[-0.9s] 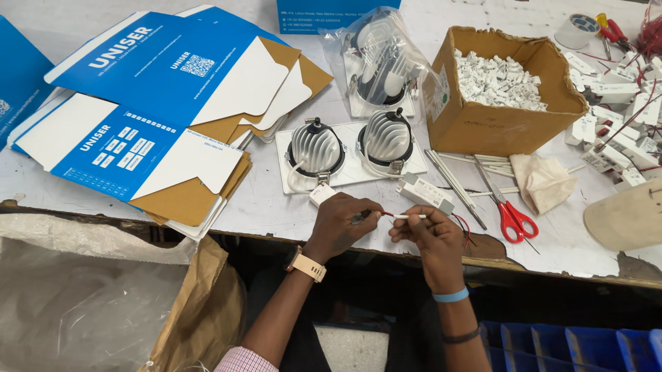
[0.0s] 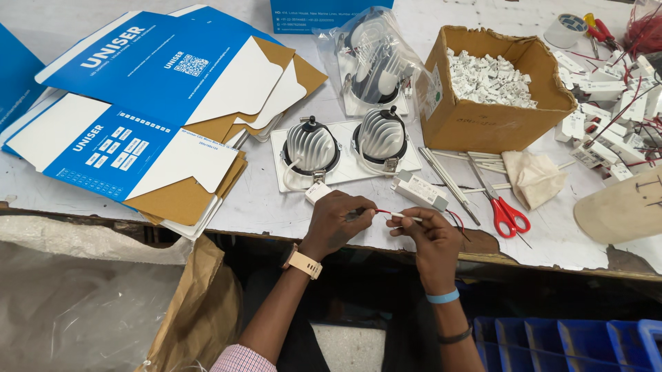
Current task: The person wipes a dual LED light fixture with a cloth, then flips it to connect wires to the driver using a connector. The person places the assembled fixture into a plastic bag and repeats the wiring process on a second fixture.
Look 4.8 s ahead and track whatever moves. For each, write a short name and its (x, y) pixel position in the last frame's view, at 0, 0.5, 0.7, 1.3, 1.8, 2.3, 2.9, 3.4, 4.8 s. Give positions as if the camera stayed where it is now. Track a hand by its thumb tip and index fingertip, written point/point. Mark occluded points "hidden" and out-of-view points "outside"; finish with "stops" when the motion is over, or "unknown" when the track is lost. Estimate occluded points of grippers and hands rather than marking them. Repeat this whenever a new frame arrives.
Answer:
white LED driver with red and black wires: (320, 194) (319, 194) (320, 194) (319, 195) (320, 195) (319, 198) (315, 200) (314, 202) (303, 204)
left hand: (373, 214)/(374, 210) (371, 214)/(371, 213) (372, 215)/(373, 212) (369, 226)/(382, 209) (359, 223)/(379, 201) (379, 230)/(385, 220) (378, 211)/(378, 203) (375, 213)/(375, 205) (362, 202)/(362, 194)
right hand: (405, 218)/(403, 211) (399, 222)/(397, 213) (394, 222)/(392, 213) (396, 216)/(399, 212) (379, 229)/(381, 225) (399, 234)/(400, 227) (493, 125)/(496, 124) (482, 103)/(484, 102) (386, 201)/(382, 195)

